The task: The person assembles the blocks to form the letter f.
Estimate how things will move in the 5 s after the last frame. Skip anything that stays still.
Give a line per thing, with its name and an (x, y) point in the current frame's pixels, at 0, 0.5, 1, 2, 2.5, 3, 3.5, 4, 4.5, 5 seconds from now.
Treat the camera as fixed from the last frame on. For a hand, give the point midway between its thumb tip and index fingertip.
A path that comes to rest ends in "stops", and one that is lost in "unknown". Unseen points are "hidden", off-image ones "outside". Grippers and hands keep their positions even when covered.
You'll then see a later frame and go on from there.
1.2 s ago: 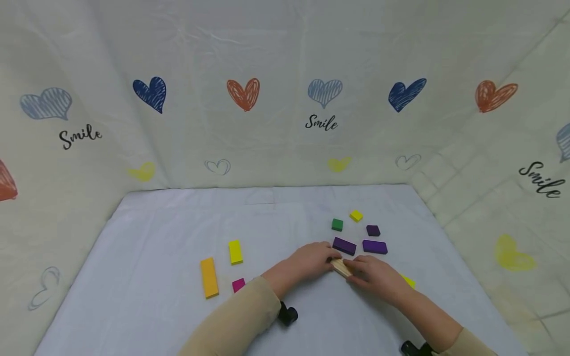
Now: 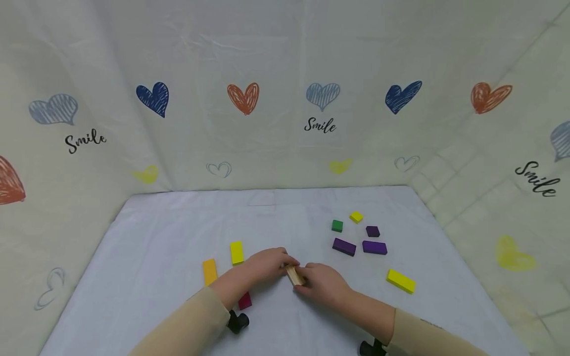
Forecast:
left hand: (300, 269) (299, 271) (300, 279) (300, 280) (296, 274) (283, 268) (254, 257) (243, 254) stops

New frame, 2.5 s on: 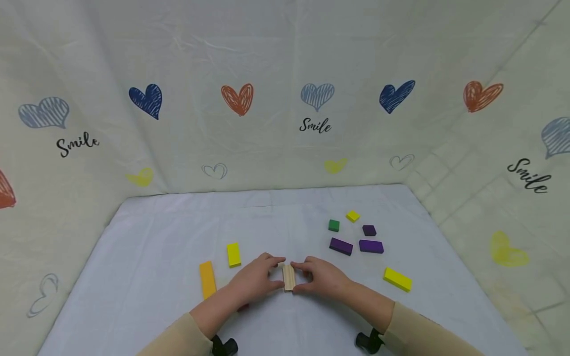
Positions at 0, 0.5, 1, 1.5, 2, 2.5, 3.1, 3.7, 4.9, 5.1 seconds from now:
yellow rectangular block: (233, 255) (233, 255) (233, 255) (233, 255) (234, 255) (235, 255) (238, 257) (243, 251) (288, 252) (288, 253)
left hand: (293, 274) (280, 269) (251, 258) (239, 256) (239, 255) (241, 256) (244, 254) (251, 246) (295, 247) (295, 249)

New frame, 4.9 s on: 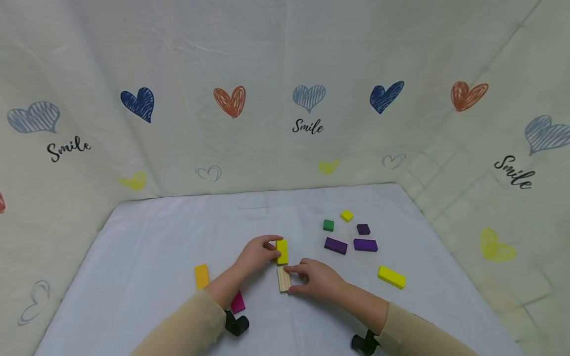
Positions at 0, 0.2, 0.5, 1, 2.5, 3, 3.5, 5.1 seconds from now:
left hand: (289, 248) (290, 250) (290, 251) (290, 253) (288, 261) (289, 262) (289, 263) (217, 263)

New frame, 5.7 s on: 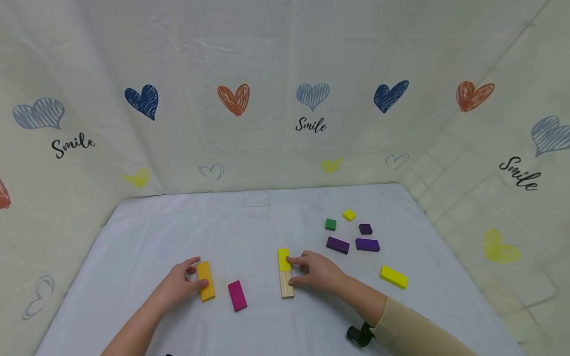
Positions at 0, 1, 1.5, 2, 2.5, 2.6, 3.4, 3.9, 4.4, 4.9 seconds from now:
long orange block: (206, 281) (208, 281) (208, 283) (205, 267) (221, 251) (224, 248) (264, 229) (279, 228) (281, 232) (281, 233)
left hand: (212, 270) (217, 274) (211, 271) (210, 254) (225, 238) (229, 236) (271, 217) (285, 217) (287, 223) (288, 225)

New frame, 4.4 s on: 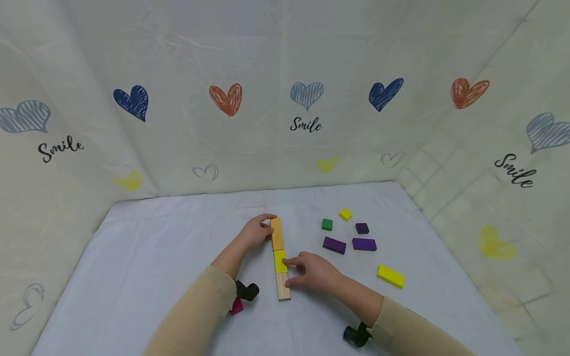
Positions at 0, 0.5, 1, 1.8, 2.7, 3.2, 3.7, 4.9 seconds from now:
magenta block: (237, 306) (237, 306) (237, 306) (237, 306) (237, 306) (237, 306) (237, 306) (231, 294)
left hand: (283, 224) (284, 226) (283, 227) (282, 227) (271, 225) (246, 243) (238, 276) (245, 294)
right hand: (290, 275) (290, 275) (290, 275) (288, 263) stops

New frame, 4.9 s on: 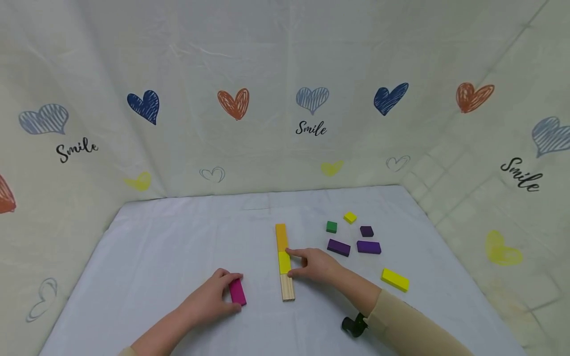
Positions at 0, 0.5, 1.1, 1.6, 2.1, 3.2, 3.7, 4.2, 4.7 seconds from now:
natural wood block: (287, 287) (287, 287) (287, 287) (287, 287) (287, 287) (287, 287) (287, 295) stops
magenta block: (237, 292) (243, 262) (253, 241) (254, 236) (254, 238) (256, 233) (260, 235) stops
left hand: (250, 293) (255, 263) (263, 243) (264, 237) (265, 240) (268, 234) (273, 236) stops

